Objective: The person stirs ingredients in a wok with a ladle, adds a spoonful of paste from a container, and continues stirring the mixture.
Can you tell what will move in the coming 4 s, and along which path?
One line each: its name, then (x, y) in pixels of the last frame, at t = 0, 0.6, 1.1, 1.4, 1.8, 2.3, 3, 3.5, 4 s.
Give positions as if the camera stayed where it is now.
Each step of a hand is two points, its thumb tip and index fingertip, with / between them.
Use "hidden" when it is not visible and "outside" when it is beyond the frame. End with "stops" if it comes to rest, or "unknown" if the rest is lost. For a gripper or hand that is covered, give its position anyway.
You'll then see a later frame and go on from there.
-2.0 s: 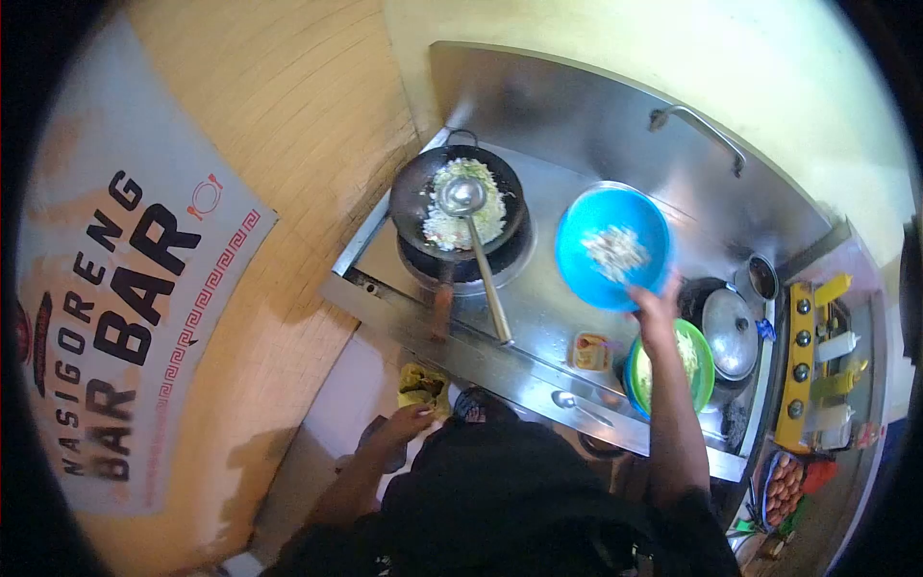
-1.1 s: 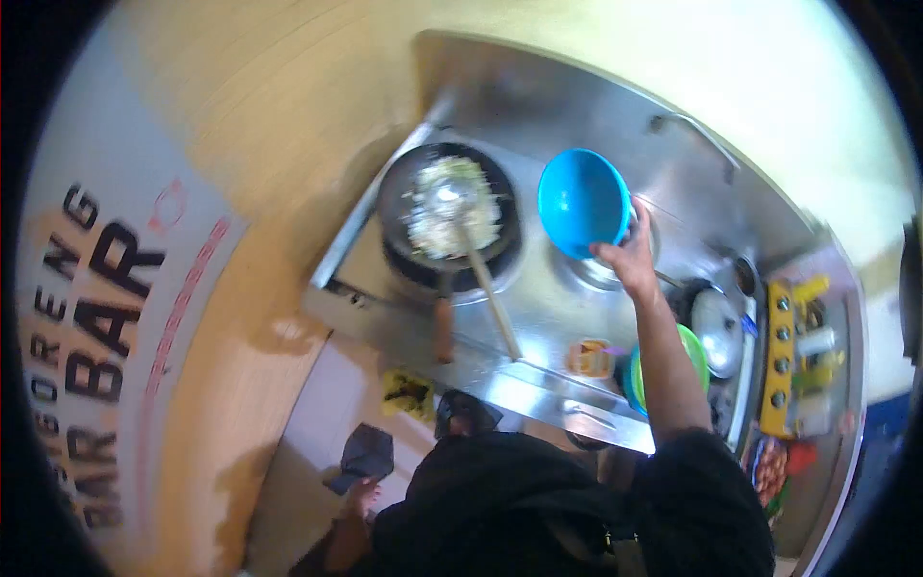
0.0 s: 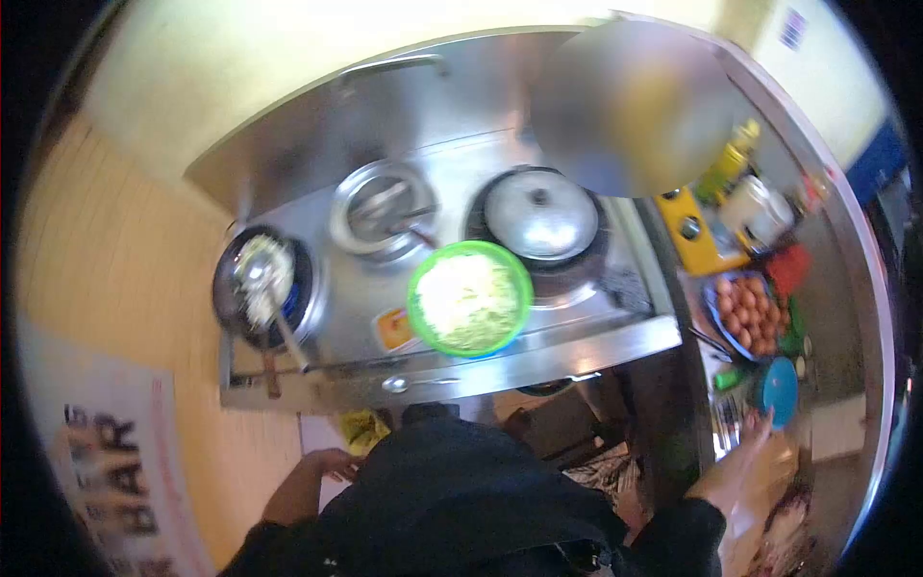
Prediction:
black wok with wooden handle: (260, 284) (260, 284) (260, 284) (260, 284) (255, 281) (248, 286) (234, 291) stops
long-handled metal ladle: (278, 314) (278, 314) (278, 314) (278, 314) (244, 301) (246, 307) (208, 291) (238, 291) (227, 310)
left hand: (364, 459)/(360, 467) (307, 502)/(316, 507) (309, 489)/(316, 492) (290, 420)/(301, 424) (253, 366)/(264, 369) (253, 379)/(256, 380) (253, 406)/(261, 411) (321, 404)/(313, 394) (331, 410)/(323, 396)
right hand: (771, 402)/(760, 402) (349, 225)/(360, 224) (351, 221)/(364, 217) (315, 282)/(326, 276) (266, 343)/(259, 319) (277, 332)/(260, 308) (227, 289)/(218, 281) (268, 311)/(256, 291) (236, 327)/(245, 315)

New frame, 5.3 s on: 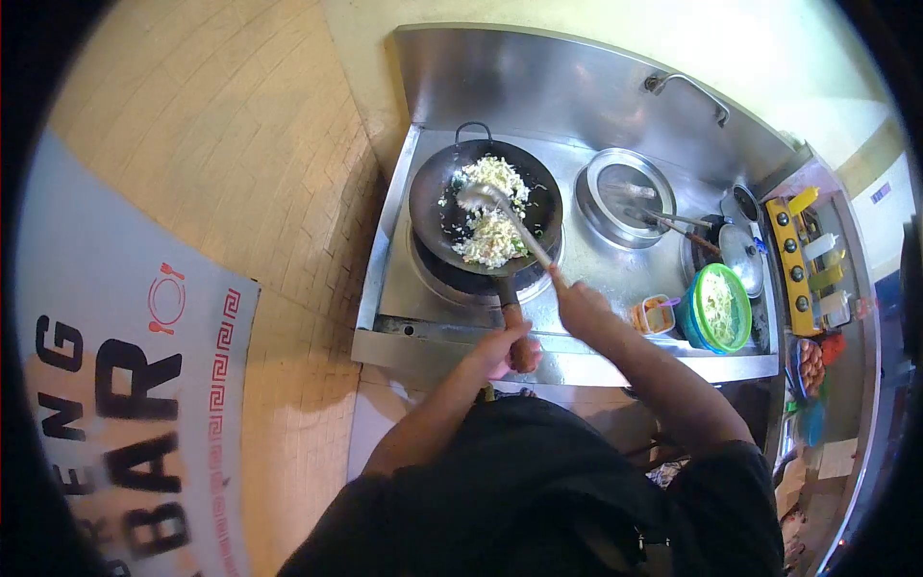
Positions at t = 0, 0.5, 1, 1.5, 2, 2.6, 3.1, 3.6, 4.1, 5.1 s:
black wok with wooden handle: (486, 209) (485, 216) (486, 214) (479, 253) (478, 215) (472, 208) (469, 213) (466, 219) stops
long-handled metal ladle: (529, 241) (550, 294) (537, 302) (549, 286) (561, 247) (520, 250) (550, 276) (556, 284) (556, 276) (592, 244)
left hand: (526, 325)/(531, 335) (525, 332)/(522, 336) (510, 323)/(506, 330) (502, 378)/(498, 383) (489, 331)/(488, 333) (446, 380)/(465, 389) (495, 328)/(493, 337) (504, 332)/(501, 335) (505, 340)/(502, 344) (506, 331)/(504, 339)
right hand: (570, 296)/(559, 261) (610, 346)/(596, 304) (588, 370)/(574, 324) (632, 338)/(601, 306) (612, 302)/(606, 271) (560, 292)/(557, 273) (600, 324)/(591, 290) (634, 328)/(608, 305) (621, 332)/(603, 295) (678, 280)/(641, 248)

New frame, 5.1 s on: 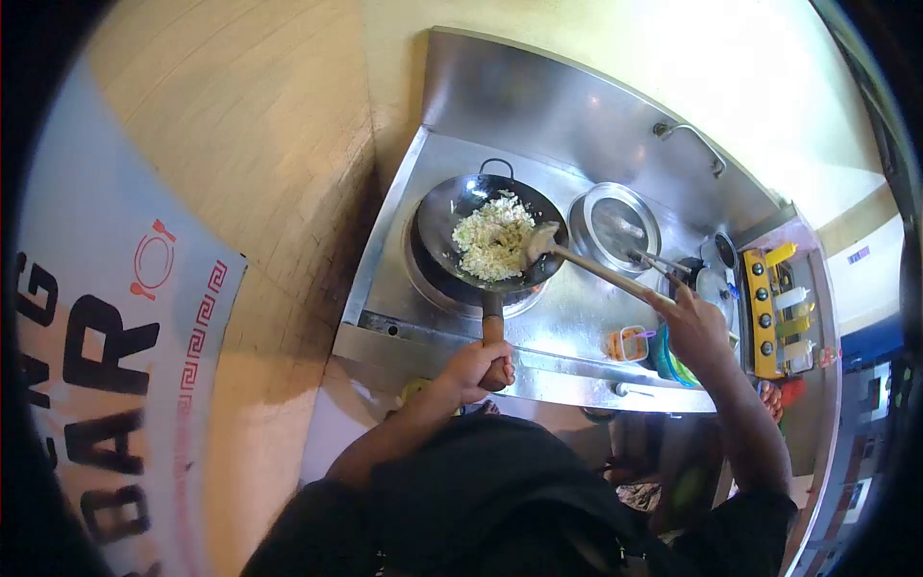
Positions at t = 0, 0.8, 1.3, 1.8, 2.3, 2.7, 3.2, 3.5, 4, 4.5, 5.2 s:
long-handled metal ladle: (603, 273) (546, 259) (546, 279) (546, 270) (544, 281) (540, 263) (534, 282) (505, 286) (547, 313) (562, 284) (552, 297)
left hand: (510, 343)/(506, 350) (488, 339)/(486, 340) (478, 339)/(477, 340) (475, 338)/(474, 339) (474, 338)/(471, 338) (474, 337)/(472, 336) (477, 337)/(475, 337) (479, 342)/(475, 345) (495, 346)/(491, 347) (491, 349)/(487, 353) (506, 364)/(501, 368)
right hand: (672, 314)/(645, 282) (579, 296)/(574, 280) (587, 313)/(583, 296) (586, 321)/(584, 298) (579, 327)/(577, 309) (579, 312)/(577, 286) (570, 336)/(563, 299) (545, 341)/(541, 304) (607, 385)/(592, 349) (611, 358)/(598, 315) (608, 358)/(585, 324)

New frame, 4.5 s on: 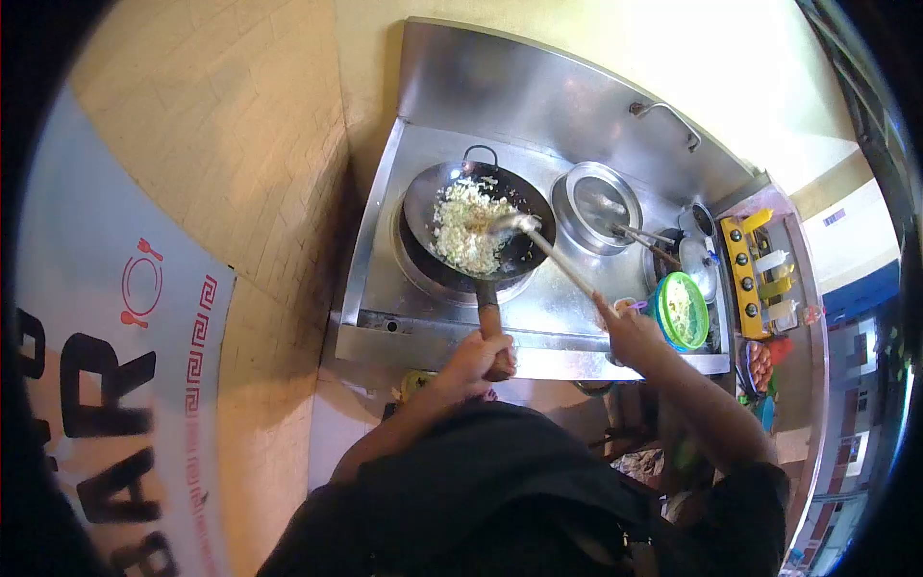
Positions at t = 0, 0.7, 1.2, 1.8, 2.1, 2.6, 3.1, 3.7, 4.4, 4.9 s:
long-handled metal ladle: (564, 264) (555, 277) (552, 231) (506, 223) (540, 236) (518, 247) (544, 272) (518, 284) (547, 237) (536, 228)
left hand: (503, 333)/(500, 338) (524, 346)/(519, 350) (491, 333)/(486, 331) (423, 435)/(423, 435) (417, 417)/(425, 425) (401, 404)/(405, 409) (464, 327)/(473, 330) (492, 320)/(488, 325) (493, 323)/(491, 325) (479, 320)/(476, 321)
right hand: (618, 330)/(601, 290) (614, 330)/(590, 300) (603, 287)/(593, 257) (558, 286)/(548, 253) (577, 289)/(564, 255) (558, 301)/(549, 266) (596, 323)/(583, 289) (565, 335)/(555, 294) (595, 284)/(585, 256) (562, 274)/(560, 245)

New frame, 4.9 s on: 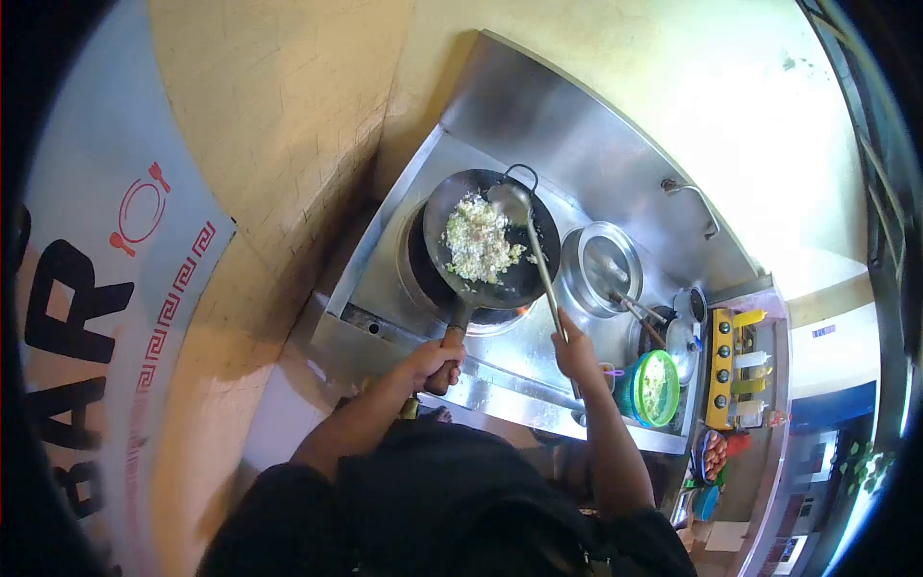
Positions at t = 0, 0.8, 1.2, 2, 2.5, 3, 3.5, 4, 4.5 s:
long-handled metal ladle: (545, 277) (553, 279) (558, 284) (536, 319) (546, 279) (534, 273) (551, 322) (531, 309) (585, 308)
left hand: (465, 350)/(462, 350) (487, 372)/(481, 374) (471, 358)/(467, 351) (461, 353)/(460, 348) (463, 351)/(460, 347) (461, 350)/(459, 346) (484, 357)/(478, 360) (470, 357)/(466, 354) (480, 358)/(471, 362)
right hand: (556, 328)/(563, 300) (610, 332)/(589, 304) (602, 343)/(592, 314) (549, 357)/(550, 340) (561, 342)/(567, 316) (546, 336)/(547, 302) (579, 371)/(573, 339) (560, 374)/(555, 336) (622, 356)/(609, 325)

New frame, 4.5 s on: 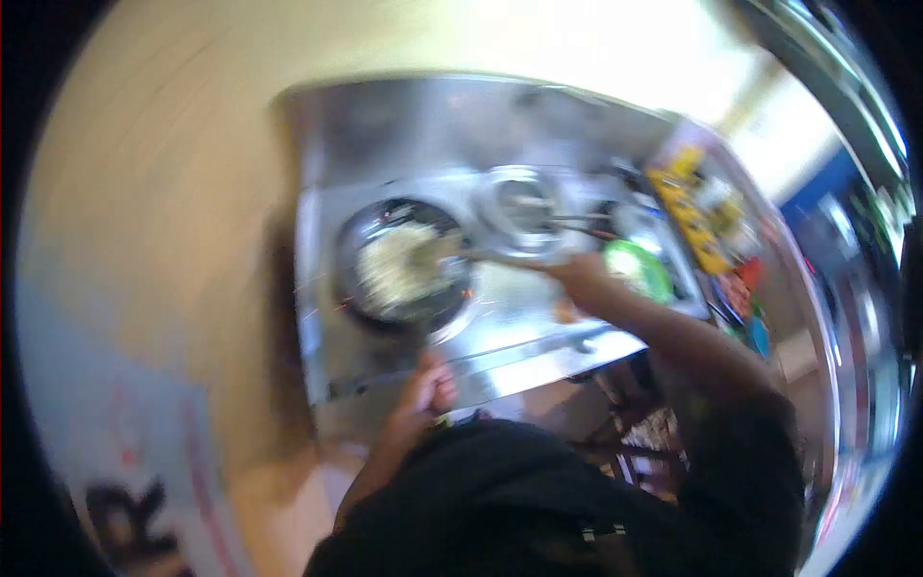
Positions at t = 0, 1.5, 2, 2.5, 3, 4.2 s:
long-handled metal ladle: (505, 261) (451, 322) (474, 332) (473, 309) (468, 260) (448, 295)
right hand: (567, 280)/(537, 262) (502, 359)/(481, 326) (532, 370)/(513, 335) (541, 345)/(513, 317) (521, 297)/(507, 270) (491, 325)/(482, 314)

